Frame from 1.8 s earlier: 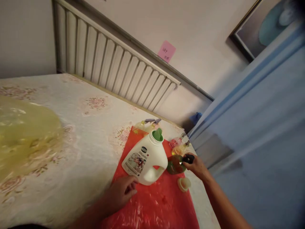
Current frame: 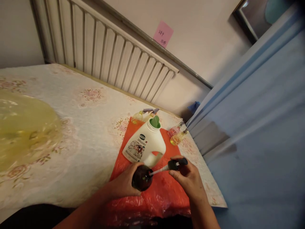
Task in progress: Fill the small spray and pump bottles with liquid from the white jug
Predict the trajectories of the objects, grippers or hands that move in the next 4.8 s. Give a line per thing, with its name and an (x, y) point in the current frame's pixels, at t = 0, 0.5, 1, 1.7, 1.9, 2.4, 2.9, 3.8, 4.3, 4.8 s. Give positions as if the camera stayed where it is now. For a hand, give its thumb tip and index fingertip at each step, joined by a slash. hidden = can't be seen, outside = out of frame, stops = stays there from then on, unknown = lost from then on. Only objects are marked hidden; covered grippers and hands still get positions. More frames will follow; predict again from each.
white plastic jug with green spout: (145, 144) (145, 144) (145, 144) (145, 144) (145, 144) (143, 145) (140, 140) (152, 127) (182, 165) (183, 186)
dark brown bottle: (142, 177) (142, 178) (142, 178) (141, 178) (141, 178) (142, 179) (139, 174) (137, 172) (137, 166) (137, 165)
black pump head with white tube: (171, 166) (169, 166) (185, 151) (153, 154) (146, 155) stops
left hand: (139, 194)/(145, 166) (139, 193)/(145, 167) (137, 191)/(144, 165) (137, 195)/(144, 165) (137, 195)/(145, 166) (138, 196)/(144, 167) (135, 189)/(140, 163) (134, 188)/(140, 164) (135, 182)/(139, 157) (136, 179)/(139, 156)
right hand: (168, 168)/(170, 160) (168, 172)/(170, 162) (188, 150)/(188, 146) (157, 149)/(158, 149) (164, 143)/(161, 144) (153, 153)/(155, 152) (150, 145)/(154, 145) (165, 129)/(169, 130) (195, 153)/(203, 160) (201, 171)/(192, 159)

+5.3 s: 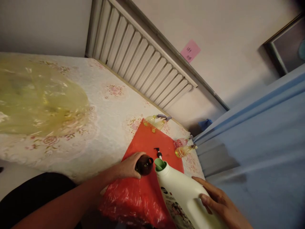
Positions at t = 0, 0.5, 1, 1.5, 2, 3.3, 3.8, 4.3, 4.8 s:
white plastic jug with green spout: (186, 200) (186, 200) (187, 200) (190, 198) (191, 197) (193, 196) stops
right hand: (200, 194)/(190, 180) (197, 190)/(188, 176) (196, 188)/(188, 175) (196, 185)/(189, 172) (197, 184)/(189, 172) stops

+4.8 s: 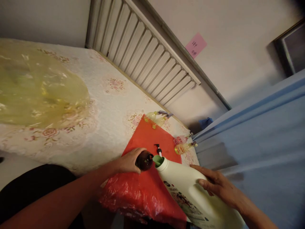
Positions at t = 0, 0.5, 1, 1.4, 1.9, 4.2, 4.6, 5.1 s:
white plastic jug with green spout: (193, 191) (193, 191) (194, 191) (194, 190) (195, 190) (194, 183) stops

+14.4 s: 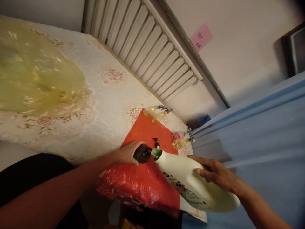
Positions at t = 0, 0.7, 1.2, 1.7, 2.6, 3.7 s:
white plastic jug with green spout: (192, 178) (190, 181) (186, 169) (170, 126) (155, 128) (155, 128)
right hand: (195, 169)/(186, 157) (194, 171)/(186, 159) (201, 159)/(191, 150) (188, 126)/(177, 133) (173, 141)/(168, 143) (159, 142)/(161, 143)

